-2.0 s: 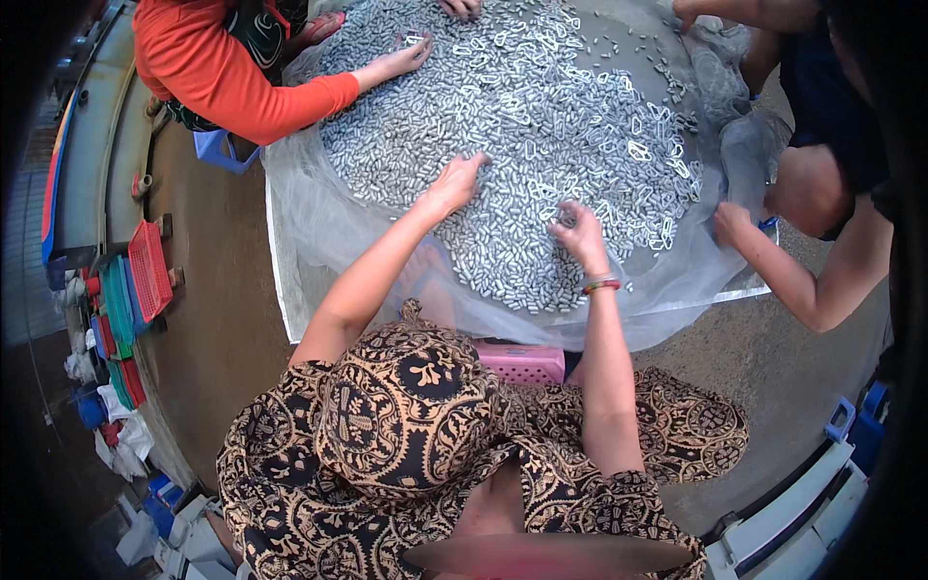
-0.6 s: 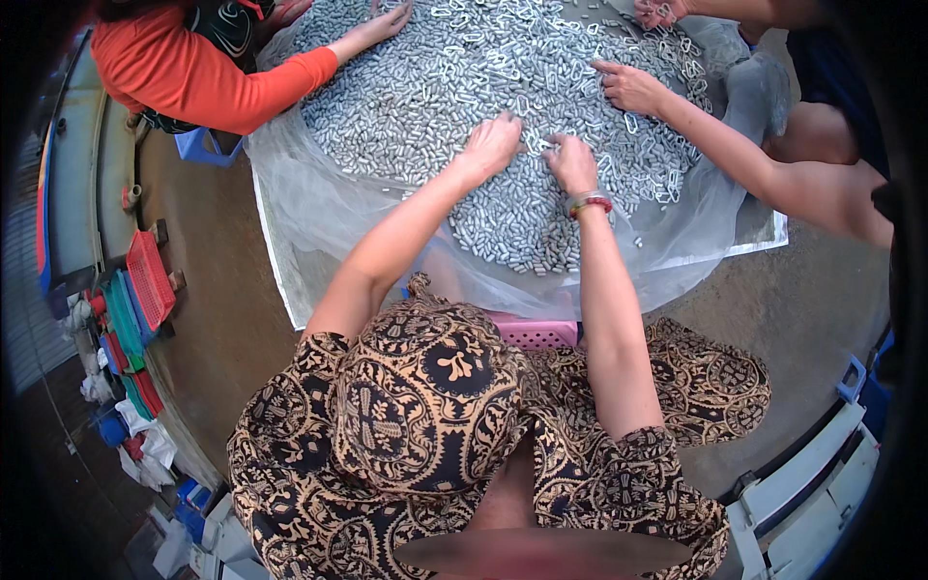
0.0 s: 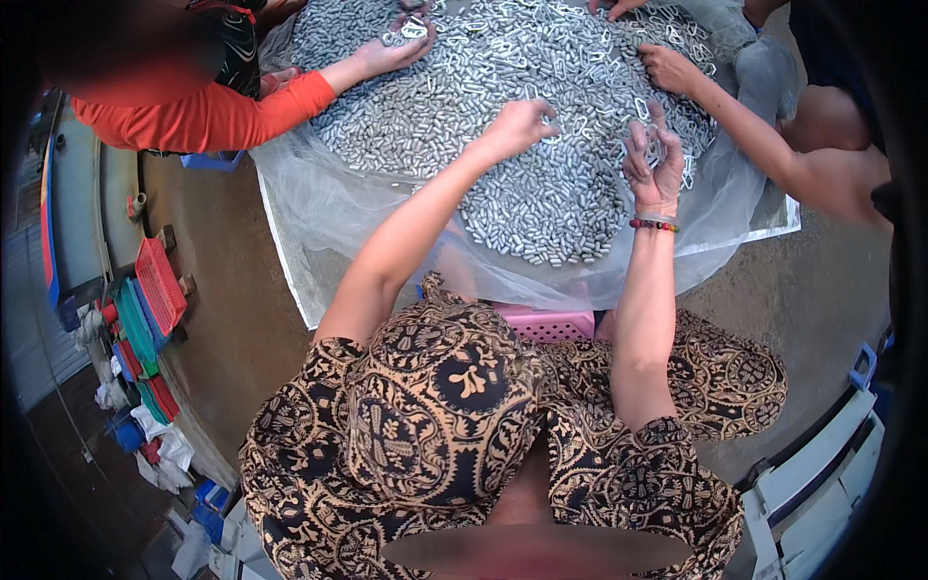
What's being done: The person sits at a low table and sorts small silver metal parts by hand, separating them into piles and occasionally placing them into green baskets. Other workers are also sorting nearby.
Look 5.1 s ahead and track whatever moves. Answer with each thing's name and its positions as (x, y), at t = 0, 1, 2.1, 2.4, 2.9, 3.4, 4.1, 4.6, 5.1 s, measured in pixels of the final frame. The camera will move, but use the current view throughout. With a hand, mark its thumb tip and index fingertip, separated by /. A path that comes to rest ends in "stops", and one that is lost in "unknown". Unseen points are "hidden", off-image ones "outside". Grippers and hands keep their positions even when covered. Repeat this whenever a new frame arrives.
handful of silver metal rings: (539, 122) (538, 145) (452, 106) (491, 114) (470, 105) (465, 104) (474, 100) (441, 104) (447, 112)
handful of silver metal rings: (648, 149) (625, 129) (569, 110) (607, 119) (546, 134) (605, 118) (576, 129) (593, 134) (593, 111)
left hand: (548, 132)/(544, 121) (551, 155)/(544, 151) (476, 102)/(459, 88) (507, 126)/(501, 111) (493, 108)/(491, 91) (455, 60)/(473, 83) (500, 105)/(497, 110) (454, 73)/(455, 85) (456, 73)/(463, 95)
right hand: (661, 128)/(649, 104) (626, 119)/(617, 103) (555, 91)/(548, 96) (585, 109)/(609, 94) (532, 133)/(529, 111) (615, 89)/(610, 104) (547, 121)/(558, 131) (570, 142)/(591, 121) (567, 103)/(579, 96)

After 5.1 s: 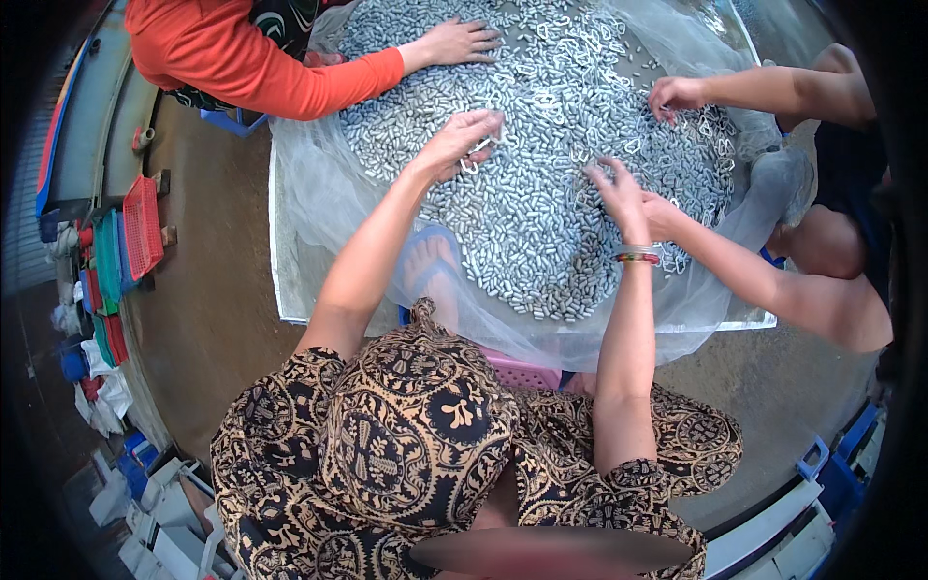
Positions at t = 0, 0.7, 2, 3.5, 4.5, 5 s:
handful of silver metal rings: (478, 148) (537, 149) (483, 135) (548, 140) hidden hidden
handful of silver metal rings: (609, 181) (580, 197) (619, 195) (645, 204) (576, 109) hidden
left hand: (498, 114)/(497, 137) (562, 155)/(561, 145) (485, 127)/(502, 121) (557, 153)/(564, 144) (523, 126)/(534, 110) (554, 183)/(568, 154)
right hand: (588, 168)/(600, 164) (563, 192)/(578, 179) (623, 173)/(616, 171) (655, 192)/(655, 178) (595, 88)/(577, 74) (589, 81)/(612, 59)

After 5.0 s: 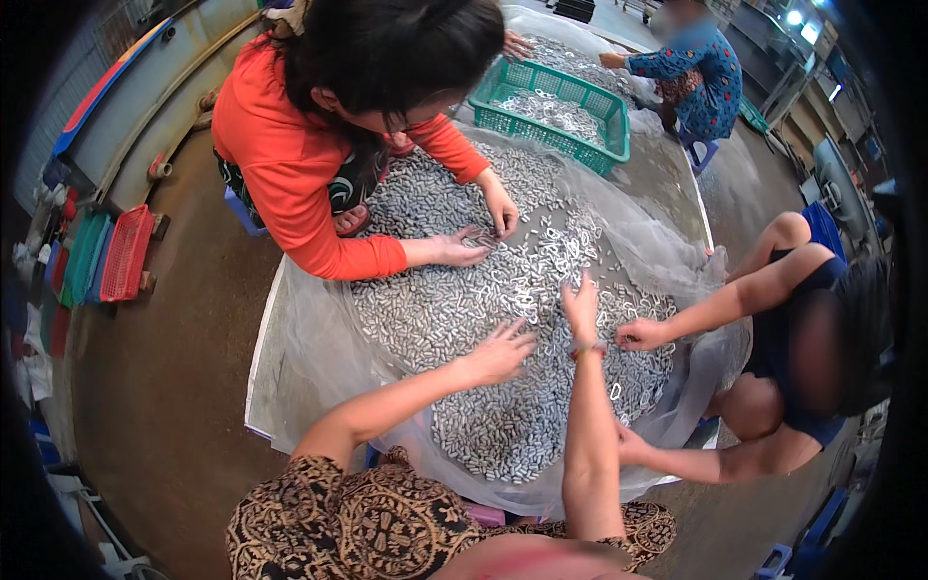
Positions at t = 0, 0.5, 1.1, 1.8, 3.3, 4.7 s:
left hand: (519, 369)/(535, 346) (535, 366)/(547, 354) (473, 317)/(476, 315) (479, 315)/(477, 312) (464, 324)/(454, 315) (459, 293)/(466, 295)
right hand: (563, 285)/(585, 265) (527, 372)/(549, 359) (555, 353)/(547, 340) (547, 375)/(545, 365) (542, 340)/(545, 328) (501, 353)/(513, 346)

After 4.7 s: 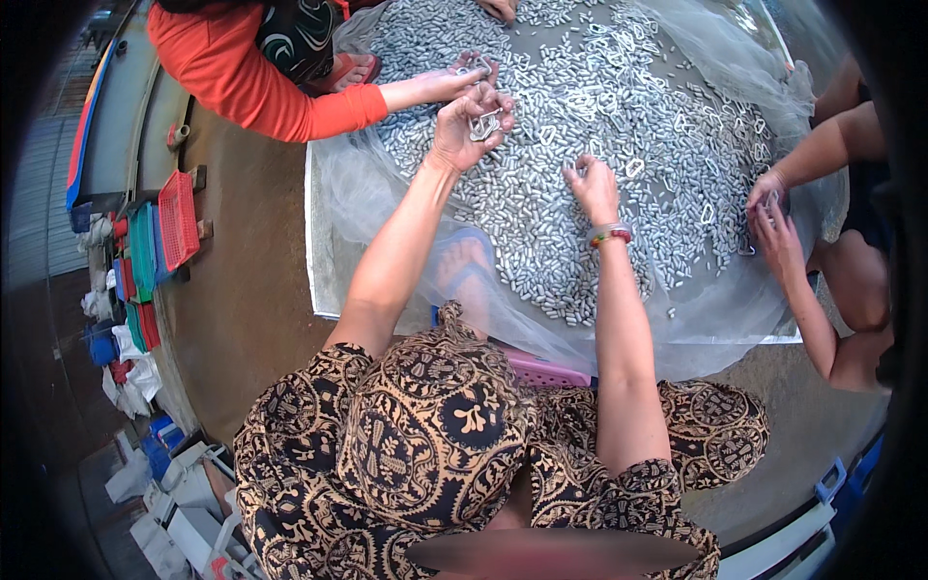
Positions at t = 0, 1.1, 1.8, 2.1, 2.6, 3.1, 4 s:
bunch of silver metal loops: (483, 123) (498, 114) (515, 126) (505, 118) (526, 117) (515, 121) (559, 194)
left hand: (485, 100)/(495, 101) (491, 68)/(489, 109) (525, 139)/(526, 127) (514, 94)/(525, 98) (540, 119)/(542, 119) (519, 100)/(529, 107) (546, 160)/(572, 166)
right hand: (566, 170)/(580, 162) (600, 159)/(608, 178) (585, 155)/(591, 155) (647, 142)/(644, 138) (577, 124)/(587, 107) (596, 145)/(595, 143) (569, 174)/(565, 154)

